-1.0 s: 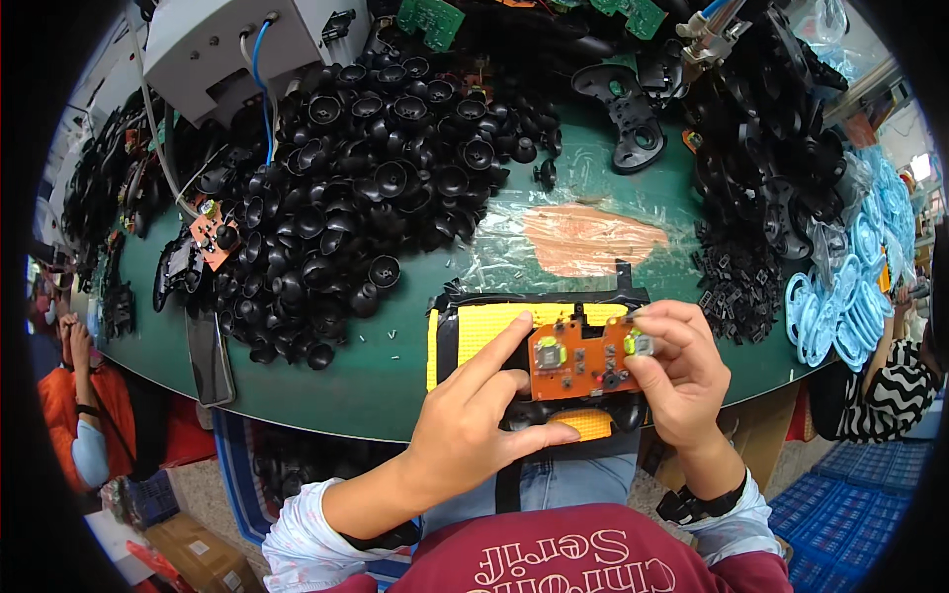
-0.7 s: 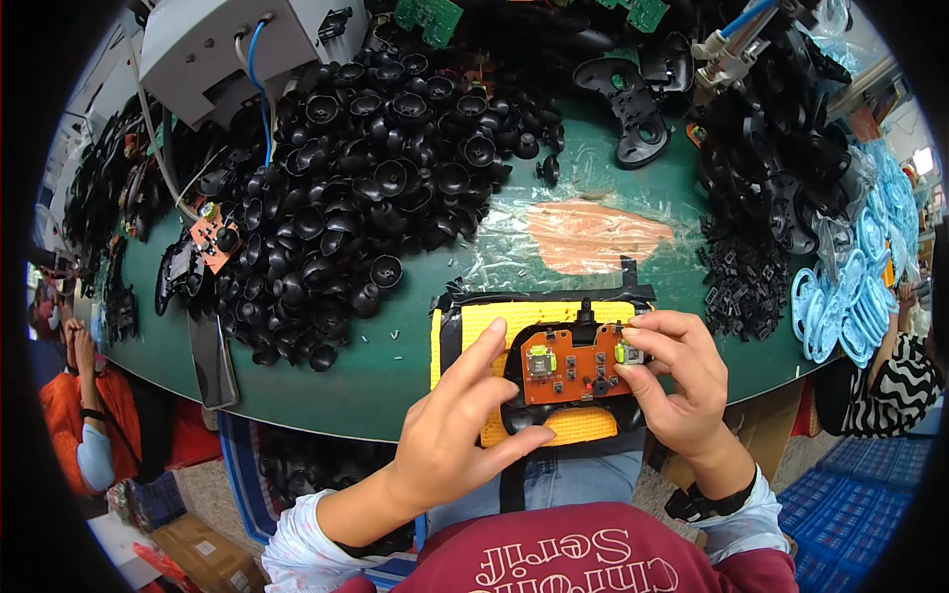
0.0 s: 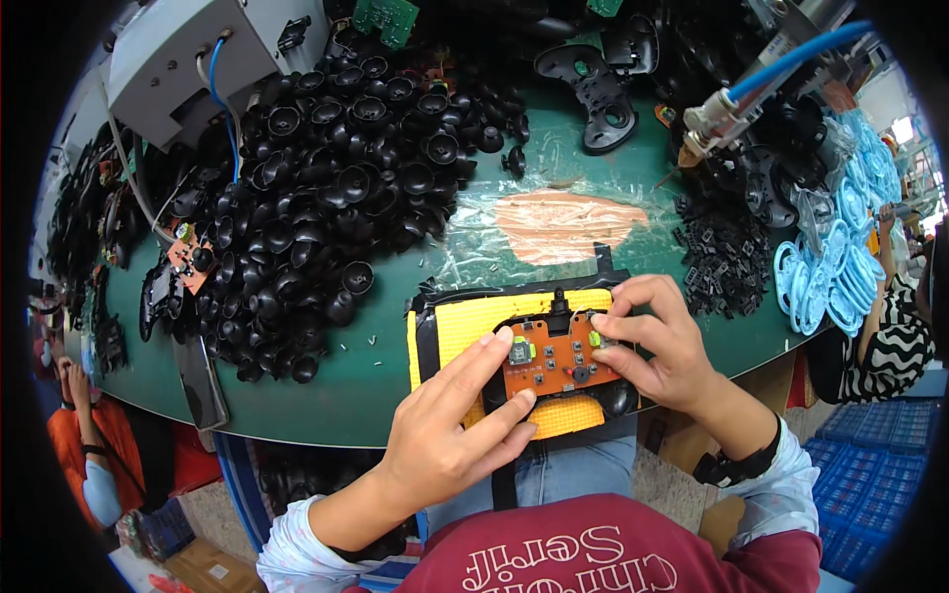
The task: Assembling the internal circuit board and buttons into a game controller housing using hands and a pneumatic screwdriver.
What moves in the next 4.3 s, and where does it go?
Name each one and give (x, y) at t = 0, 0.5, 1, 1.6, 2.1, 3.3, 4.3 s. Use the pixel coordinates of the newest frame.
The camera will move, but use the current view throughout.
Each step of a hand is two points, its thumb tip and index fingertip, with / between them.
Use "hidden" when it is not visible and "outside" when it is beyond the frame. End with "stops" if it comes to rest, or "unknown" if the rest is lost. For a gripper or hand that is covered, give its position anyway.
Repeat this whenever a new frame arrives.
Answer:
black thumbstick cap: hidden hidden hidden hidden hidden (623, 308) (605, 348)
left hand: (521, 423)/(524, 397) (511, 417)/(522, 392) (505, 421)/(501, 392) (535, 430)/(558, 401) (566, 408)/(559, 328) (392, 240)/(431, 201) (501, 376)/(503, 331)
right hand: (597, 353)/(598, 321) (591, 357)/(597, 329) (597, 357)/(591, 330) (600, 375)/(589, 356) (599, 369)/(588, 351) (640, 331)/(643, 315) (619, 365)/(621, 349)

